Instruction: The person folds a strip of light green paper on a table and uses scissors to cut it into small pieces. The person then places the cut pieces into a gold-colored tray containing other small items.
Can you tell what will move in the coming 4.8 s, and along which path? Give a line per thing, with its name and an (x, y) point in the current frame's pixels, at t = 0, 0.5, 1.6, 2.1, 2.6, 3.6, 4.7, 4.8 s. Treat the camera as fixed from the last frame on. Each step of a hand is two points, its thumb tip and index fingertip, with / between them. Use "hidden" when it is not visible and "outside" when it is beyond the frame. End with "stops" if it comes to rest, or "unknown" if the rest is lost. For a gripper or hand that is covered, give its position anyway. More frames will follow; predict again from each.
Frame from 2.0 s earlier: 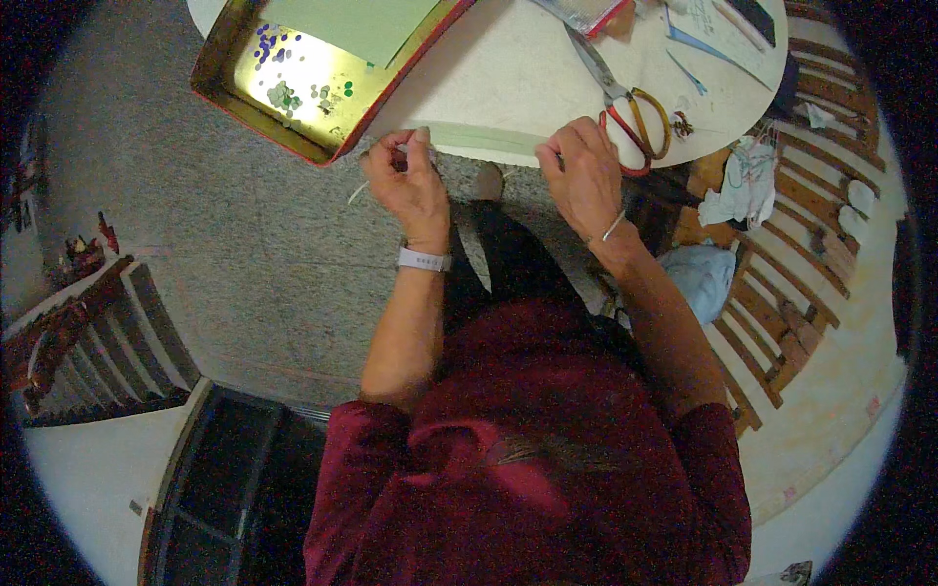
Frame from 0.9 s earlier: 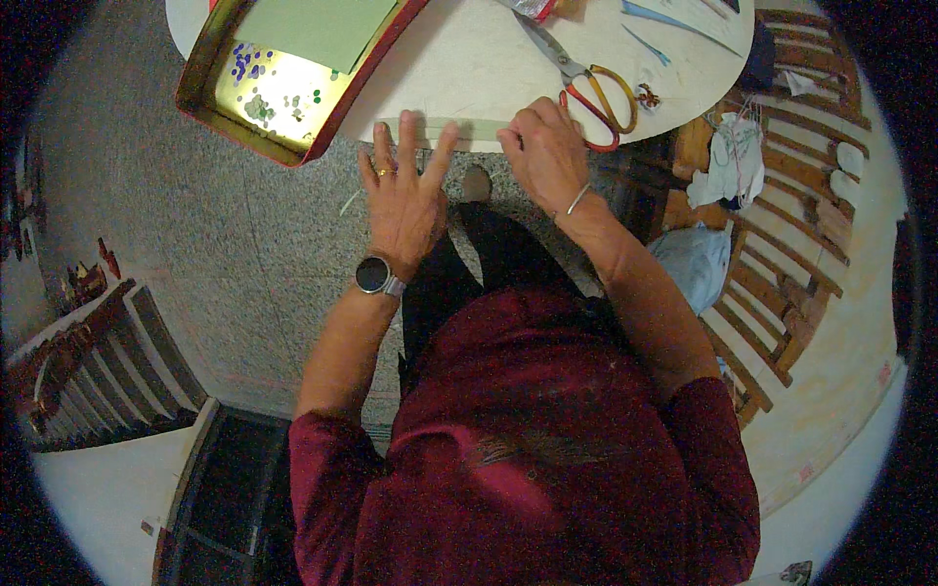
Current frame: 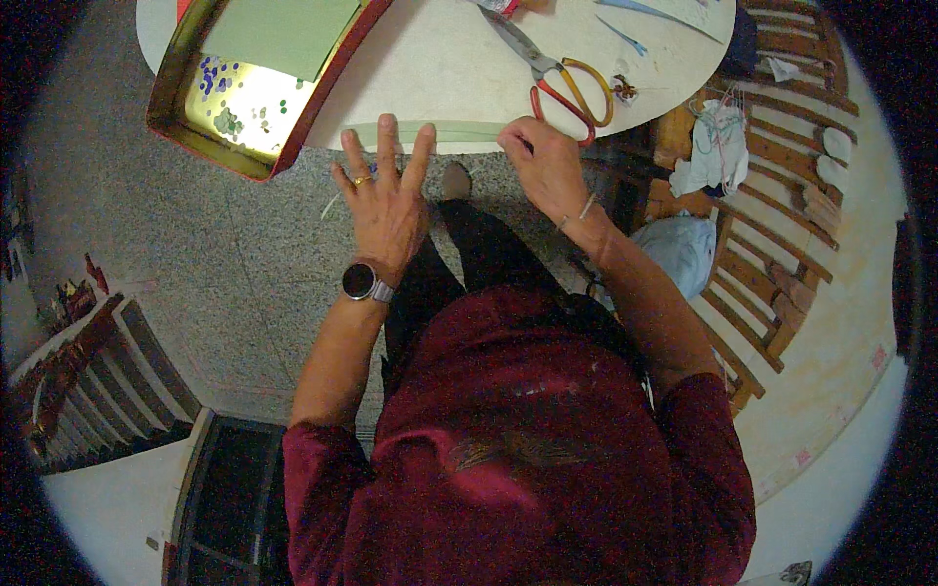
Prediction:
left hand: (405, 186)/(432, 130) (411, 181)/(434, 124) (412, 182)/(442, 130) (414, 182)/(444, 128) (411, 180)/(445, 128) (412, 175)/(442, 127) (404, 175)/(403, 128) (402, 174)/(404, 127)
right hand: (506, 136)/(511, 139) (508, 130)/(516, 132) (504, 128)/(515, 133) (503, 128)/(515, 132) (502, 128)/(512, 132) (457, 188)/(453, 143) (475, 180)/(466, 137) (467, 176)/(455, 133)

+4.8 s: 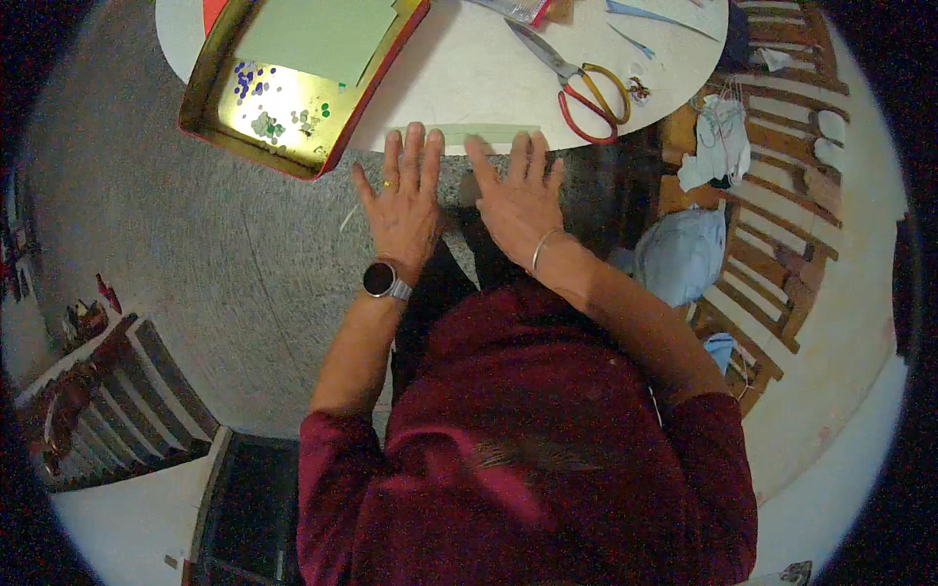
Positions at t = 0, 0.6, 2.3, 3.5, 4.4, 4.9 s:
light green paper strip: (462, 133) (470, 139) (468, 150) (471, 151) (460, 134) (463, 135)
left hand: (433, 182)/(434, 136) (411, 186)/(427, 139) (417, 161)/(417, 150) (421, 167)/(415, 152) (417, 150)/(423, 140) (425, 145)/(420, 131)
right hand: (497, 181)/(483, 140) (519, 183)/(520, 146) (520, 160)/(521, 154) (521, 158)/(525, 151) (512, 150)/(514, 142) (514, 150)/(512, 145)

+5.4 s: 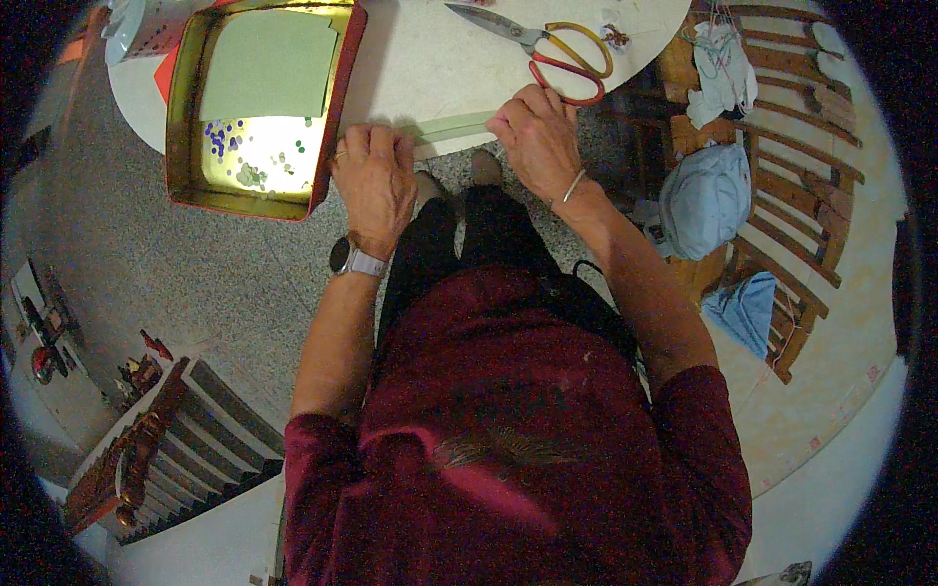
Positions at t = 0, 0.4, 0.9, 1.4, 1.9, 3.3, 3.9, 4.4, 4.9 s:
left hand: (403, 142)/(394, 132) (405, 140)/(394, 129) (404, 140)/(393, 126) (405, 137)/(393, 122) (429, 164)/(432, 137) (448, 177)/(454, 130) (447, 178)/(467, 129) (446, 175)/(468, 127) (451, 177)/(462, 135)
right hand: (497, 129)/(502, 119) (496, 125)/(506, 117) (494, 123)/(505, 116) (495, 123)/(507, 117) (493, 127)/(507, 121) (493, 122)/(506, 117) (494, 122)/(507, 116) (507, 119)/(522, 113) (478, 179)/(468, 139)

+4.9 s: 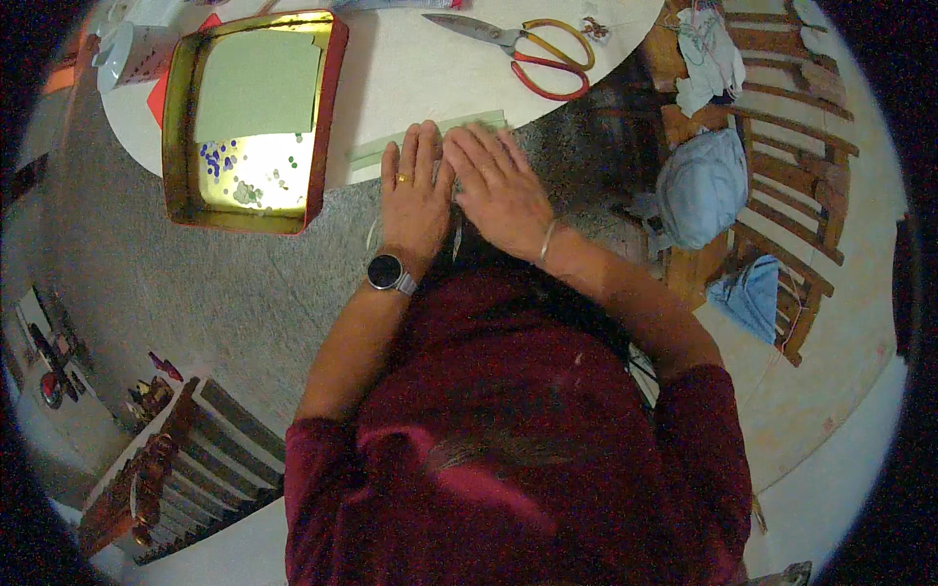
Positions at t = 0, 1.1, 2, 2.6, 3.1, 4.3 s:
light green paper strip: (443, 129) (433, 132) (433, 133) (425, 136) (435, 149) (436, 154)
left hand: (443, 183)/(451, 141) (440, 184)/(446, 139) (434, 193)/(448, 144) (387, 203)/(385, 158) (389, 199)/(397, 172) (386, 183)/(378, 182)

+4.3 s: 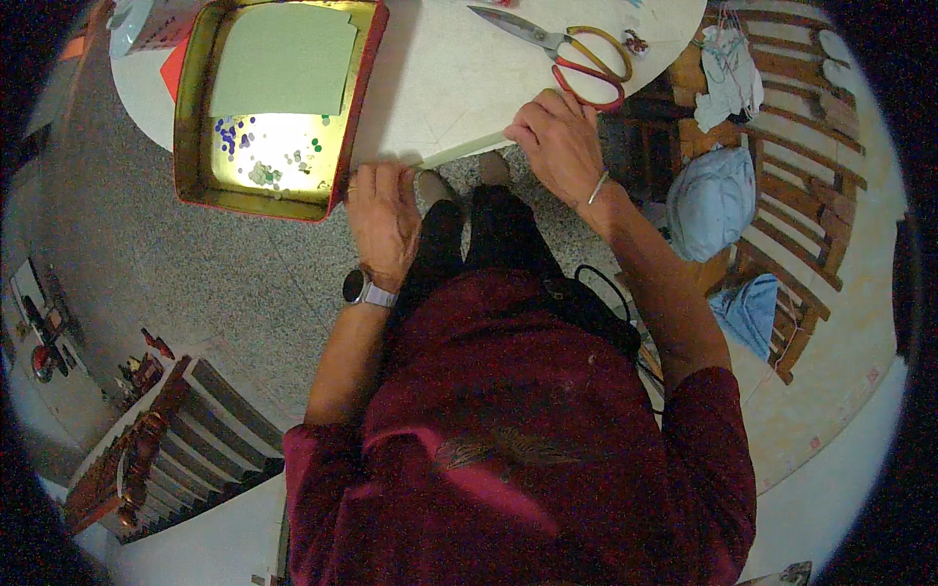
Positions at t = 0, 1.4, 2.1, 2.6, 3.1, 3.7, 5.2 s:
light green paper strip: (463, 149) (491, 141) (493, 138) (484, 142) (493, 137) (500, 139) (523, 186)
left hand: (409, 174)/(401, 172) (462, 195)/(479, 145) (461, 193)/(479, 145) (462, 193)/(477, 145) (458, 193)/(477, 144) (459, 174)/(482, 143) (526, 237)/(532, 232)
right hand: (515, 129)/(525, 127) (510, 132)/(522, 126) (524, 122)/(542, 115) (510, 166)/(505, 122) (533, 167)/(523, 126) (534, 146)/(529, 132) (499, 151)/(516, 161)

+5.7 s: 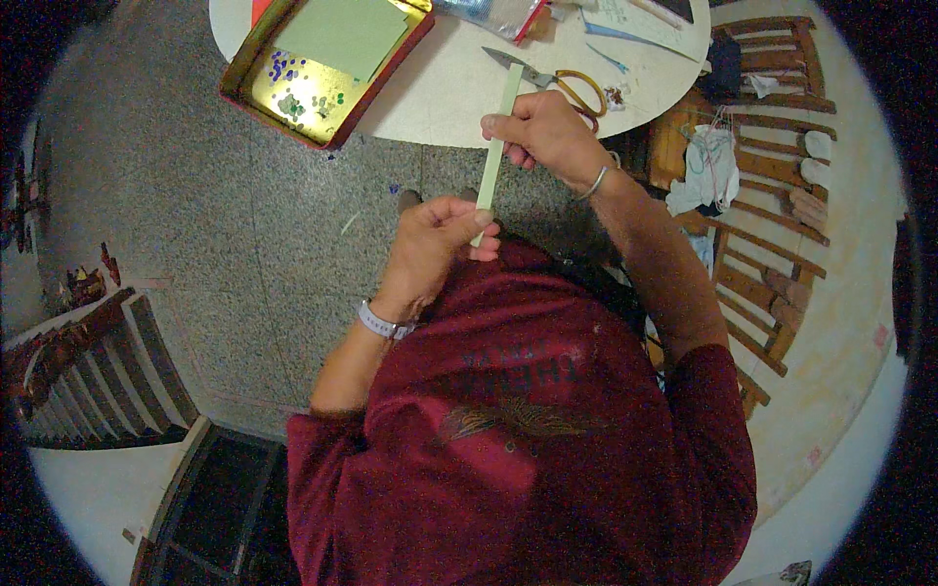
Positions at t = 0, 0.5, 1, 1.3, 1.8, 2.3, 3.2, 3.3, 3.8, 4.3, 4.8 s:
light green paper strip: (495, 154) (499, 140) (484, 152) (494, 160) (491, 159) (472, 148) (478, 125) (478, 124) (460, 122) (374, 68) (350, 26)
left hand: (484, 214)/(486, 217) (481, 231)/(480, 217) (482, 194)/(490, 200) (486, 204)/(494, 208) (459, 221)/(467, 220) (434, 215)/(438, 209) (432, 189)/(441, 192) (431, 189)/(440, 192) (413, 188)/(418, 191) (345, 154)/(354, 154) (317, 99)/(327, 99)
right hand: (483, 126)/(492, 140) (487, 120)/(495, 136) (479, 134)/(488, 152) (498, 106)/(497, 128) (515, 83)/(512, 101) (504, 73)/(501, 89) (518, 49)/(510, 68) (517, 49)/(510, 68) (510, 56)/(506, 68) (582, 120)/(578, 106) (555, 130)/(549, 109)

